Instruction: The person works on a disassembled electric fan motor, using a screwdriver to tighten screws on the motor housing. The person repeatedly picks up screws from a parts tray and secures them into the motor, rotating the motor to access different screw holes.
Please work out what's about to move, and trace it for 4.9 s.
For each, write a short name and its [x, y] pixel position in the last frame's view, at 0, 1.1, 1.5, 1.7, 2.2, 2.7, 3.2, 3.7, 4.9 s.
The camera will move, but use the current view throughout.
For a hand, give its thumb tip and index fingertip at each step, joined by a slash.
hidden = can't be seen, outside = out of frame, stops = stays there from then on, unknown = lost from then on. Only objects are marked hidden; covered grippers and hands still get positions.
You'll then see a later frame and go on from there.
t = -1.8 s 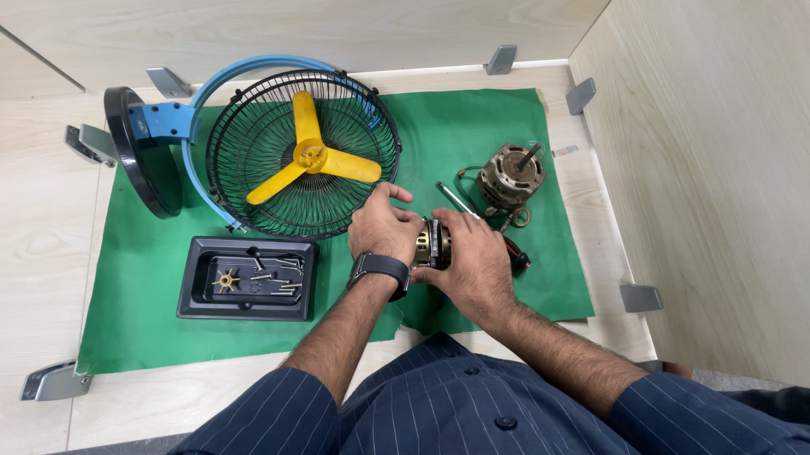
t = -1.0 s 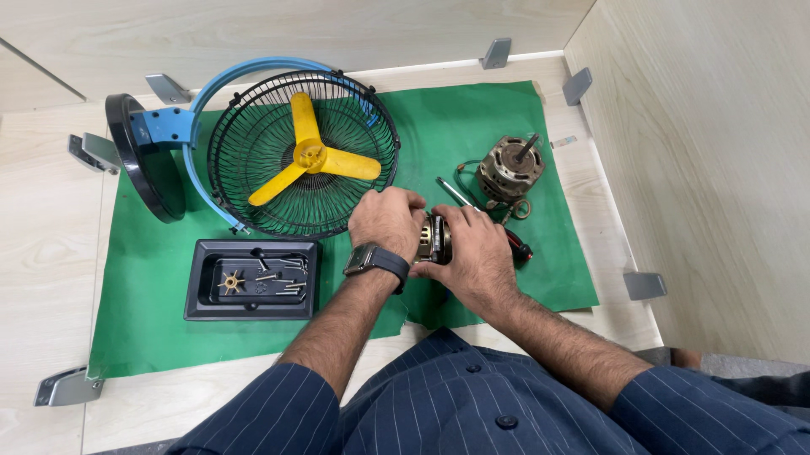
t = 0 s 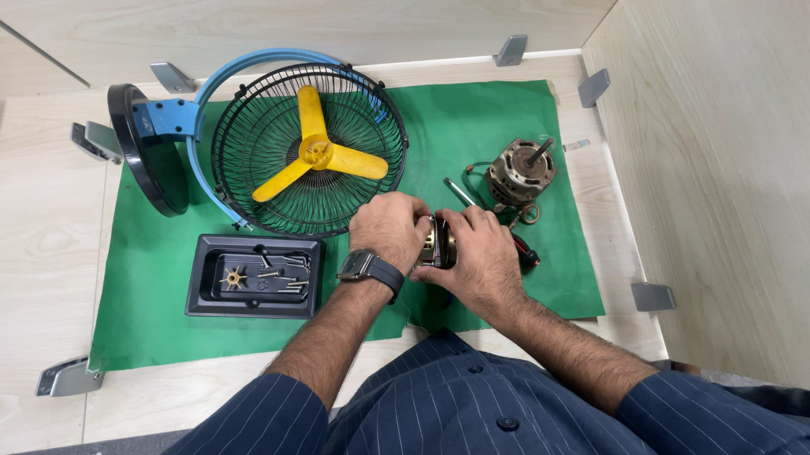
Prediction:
screwdriver with red and black handle: [487, 219] [487, 219] [487, 219] [487, 219] [487, 219] [487, 219] [487, 219] [490, 219] [509, 217]
left hand: [426, 222]/[425, 216] [430, 227]/[427, 206] [431, 242]/[423, 205] [429, 243]/[429, 213] [432, 245]/[422, 199] [427, 237]/[427, 210] [430, 239]/[426, 209] [424, 240]/[422, 212] [424, 242]/[423, 214]
right hand: [414, 279]/[444, 215] [416, 279]/[444, 214] [423, 272]/[444, 204] [418, 274]/[441, 206] [418, 273]/[440, 210] [498, 175]/[505, 168] [513, 228]/[525, 221] [520, 232]/[531, 213] [513, 224]/[525, 219]

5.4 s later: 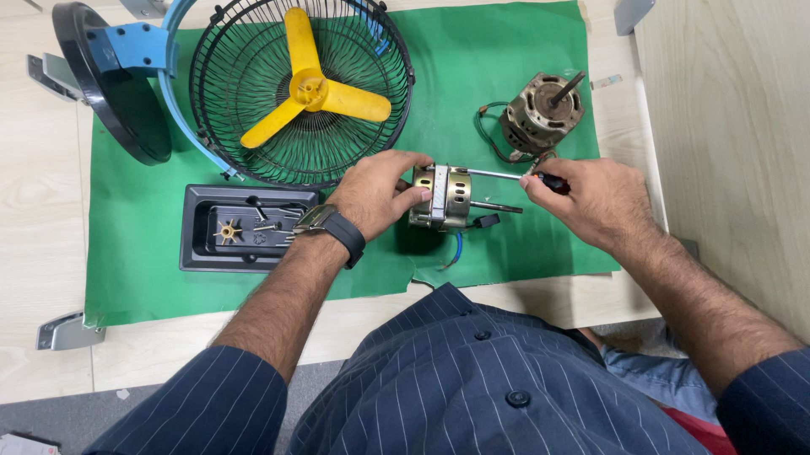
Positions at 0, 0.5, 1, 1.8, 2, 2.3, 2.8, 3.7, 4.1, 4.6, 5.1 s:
left hand: [427, 196]/[429, 163] [427, 195]/[429, 162] [425, 194]/[423, 153] [425, 195]/[423, 154] [426, 196]/[418, 142] [427, 198]/[420, 148] [425, 197]/[422, 166] [436, 230]/[425, 164] [424, 237]/[420, 166] stops
right hand: [527, 187]/[543, 180] [523, 185]/[540, 180] [533, 199]/[541, 175] [531, 197]/[538, 177] [531, 197]/[537, 176] [531, 197]/[538, 177] [534, 199]/[539, 173] [535, 200]/[547, 174] [542, 188]/[546, 164] [554, 157]/[551, 172] [552, 159]/[545, 177]

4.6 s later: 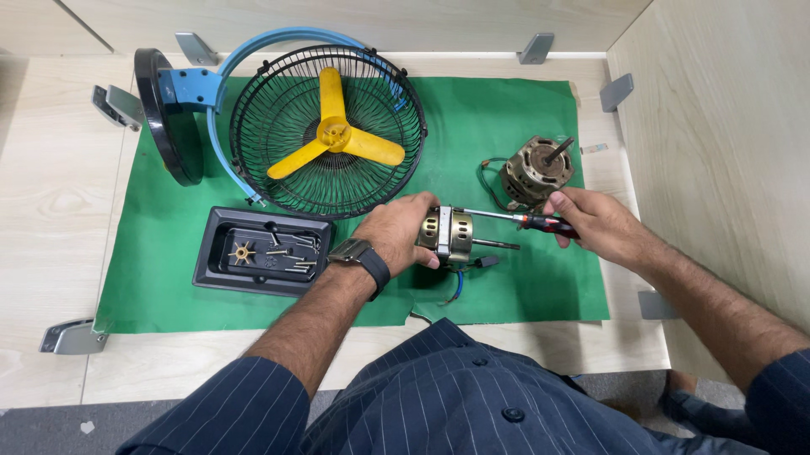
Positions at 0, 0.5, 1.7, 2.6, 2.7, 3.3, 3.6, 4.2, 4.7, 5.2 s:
screwdriver with red and black handle: [525, 220] [526, 223] [533, 204] [531, 205] [532, 206] [536, 195] stops
right hand: [552, 206]/[549, 220] [550, 208]/[544, 225] [576, 191]/[581, 191] [586, 177]/[573, 201] [596, 178]/[577, 200] [588, 172]/[580, 178] [600, 186]/[581, 176] [583, 177]/[577, 200] [594, 180]/[585, 196] [597, 177]/[574, 175]

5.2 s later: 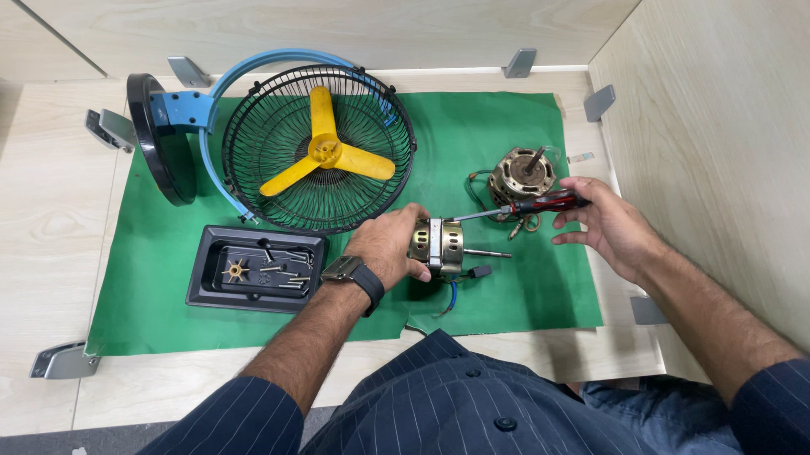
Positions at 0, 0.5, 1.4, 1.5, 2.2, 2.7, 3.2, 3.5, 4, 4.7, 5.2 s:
brass-coloured fan motor: [435, 246] [436, 246] [444, 247] [443, 247] [439, 246] [436, 246] [436, 247] [438, 246] [437, 245] [437, 247] [452, 251]
screwdriver with red and black handle: [519, 209] [519, 212] [524, 208] [524, 209] [521, 219] [520, 211] [522, 211] [519, 214] [523, 214] [523, 218] [487, 246]
left hand: [427, 283]/[422, 218] [427, 284]/[423, 219] [433, 285]/[432, 218] [433, 284]/[432, 219] [429, 284]/[428, 220] [427, 279]/[425, 219] [427, 281]/[425, 219] [427, 282]/[425, 220] [428, 281]/[426, 220] [428, 282]/[426, 220] [435, 283]/[441, 221]
right hand: [578, 185]/[557, 185] [573, 188]/[560, 201] [592, 187]/[577, 175] [583, 182]/[569, 182] [567, 197]/[558, 214] [568, 203]/[561, 195] [562, 208]/[564, 197] [562, 198]/[561, 206] [561, 217]/[561, 203] [556, 218]/[563, 222] [506, 235]/[514, 244]

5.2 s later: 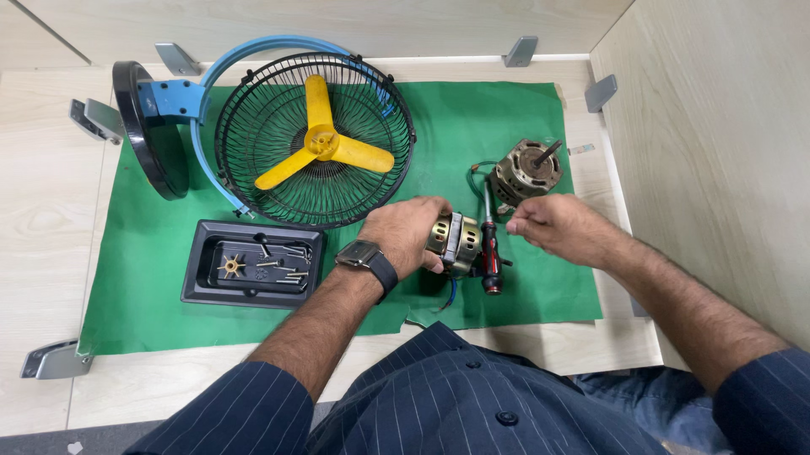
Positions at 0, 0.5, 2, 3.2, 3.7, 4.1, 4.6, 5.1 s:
brass-coloured fan motor: [453, 243] [453, 241] [435, 236] stops
screwdriver with red and black handle: [489, 238] [503, 229] [524, 227] [517, 228] [516, 222] [515, 223] [515, 217] [517, 226]
left hand: [436, 275]/[443, 213] [441, 272]/[446, 211] [425, 273]/[426, 205] stops
right hand: [508, 227]/[516, 236] [505, 226]/[507, 221] [510, 238]/[515, 228] [503, 238]/[506, 225] [516, 239]/[512, 218] [518, 242]/[514, 219] [516, 234]/[527, 216] [522, 241]/[532, 225]

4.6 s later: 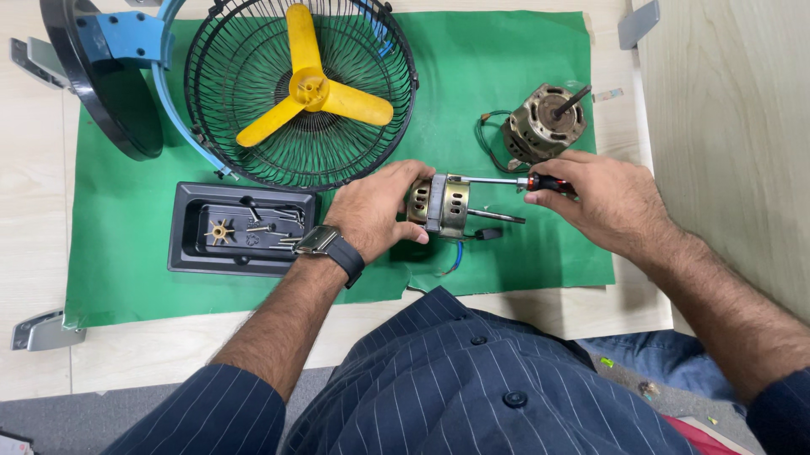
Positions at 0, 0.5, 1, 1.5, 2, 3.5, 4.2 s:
right hand: [529, 202]/[542, 180] [535, 210]/[547, 191] [538, 214]/[553, 178] [536, 207]/[551, 174] [543, 191]/[554, 183] [546, 190]/[544, 176] [542, 201]/[552, 176]

